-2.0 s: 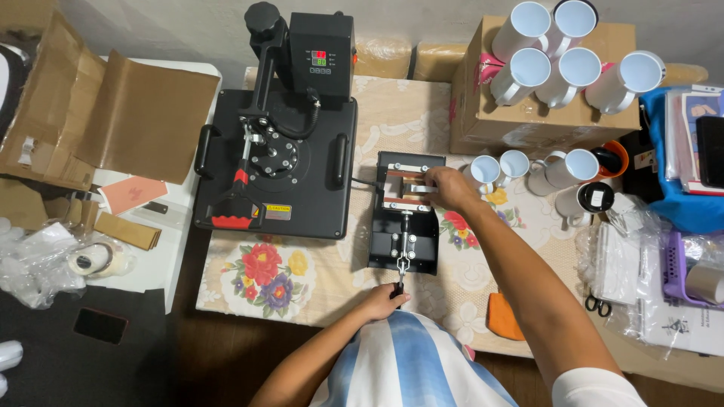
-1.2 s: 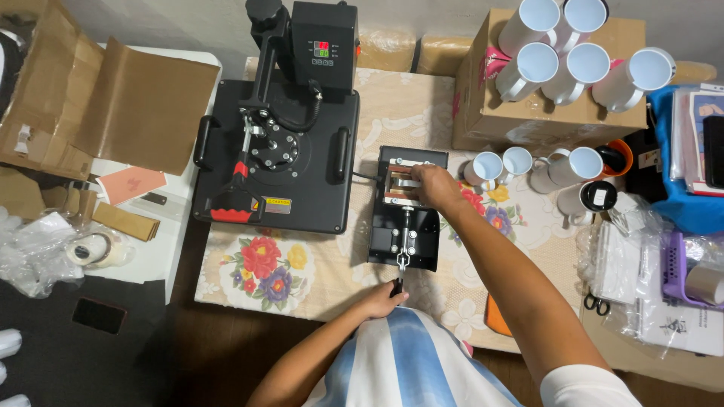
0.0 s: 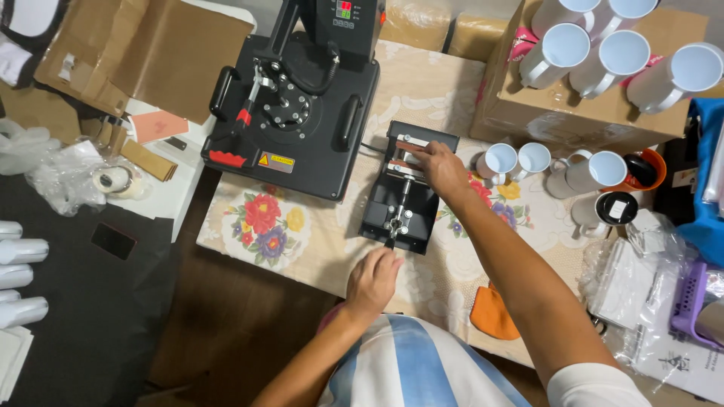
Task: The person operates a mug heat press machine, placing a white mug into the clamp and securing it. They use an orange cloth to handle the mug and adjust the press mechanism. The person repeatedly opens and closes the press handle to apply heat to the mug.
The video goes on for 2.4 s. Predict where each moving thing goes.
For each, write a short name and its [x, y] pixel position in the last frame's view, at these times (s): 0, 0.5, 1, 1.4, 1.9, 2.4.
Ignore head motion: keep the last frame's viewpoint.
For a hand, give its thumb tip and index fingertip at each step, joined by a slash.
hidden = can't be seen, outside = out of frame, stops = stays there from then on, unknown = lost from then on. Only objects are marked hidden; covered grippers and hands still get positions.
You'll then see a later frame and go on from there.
white mug with transfer wrap: [409, 159] [424, 156] stops
black mug press lever handle: [388, 249] [410, 177] stops
orange cloth: [493, 313] [493, 313] [492, 303] [423, 227] [434, 224] [431, 223]
left hand: [403, 259]/[396, 250] [424, 165]/[420, 170] [429, 160]/[419, 173] stops
right hand: [417, 165]/[414, 157] [478, 251]/[490, 240] [484, 290]/[503, 291] [414, 236]/[464, 197] [414, 230]/[419, 207] [412, 229]/[415, 214]

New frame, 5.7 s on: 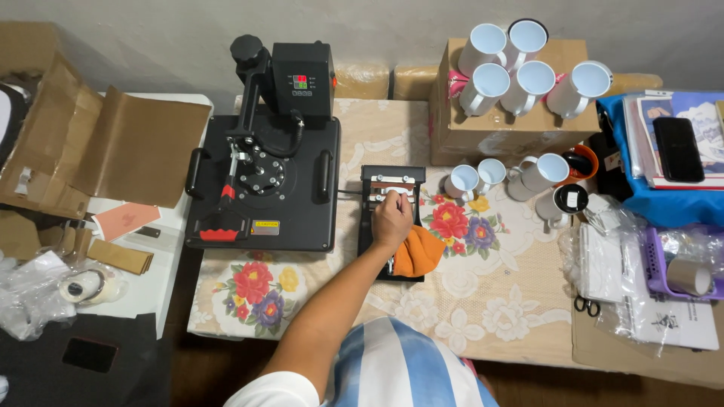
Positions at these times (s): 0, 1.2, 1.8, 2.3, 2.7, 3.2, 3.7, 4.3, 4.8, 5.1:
orange cloth: [419, 252] [398, 259] stops
right hand: [464, 372]/[467, 371] [398, 261]/[400, 245] stops

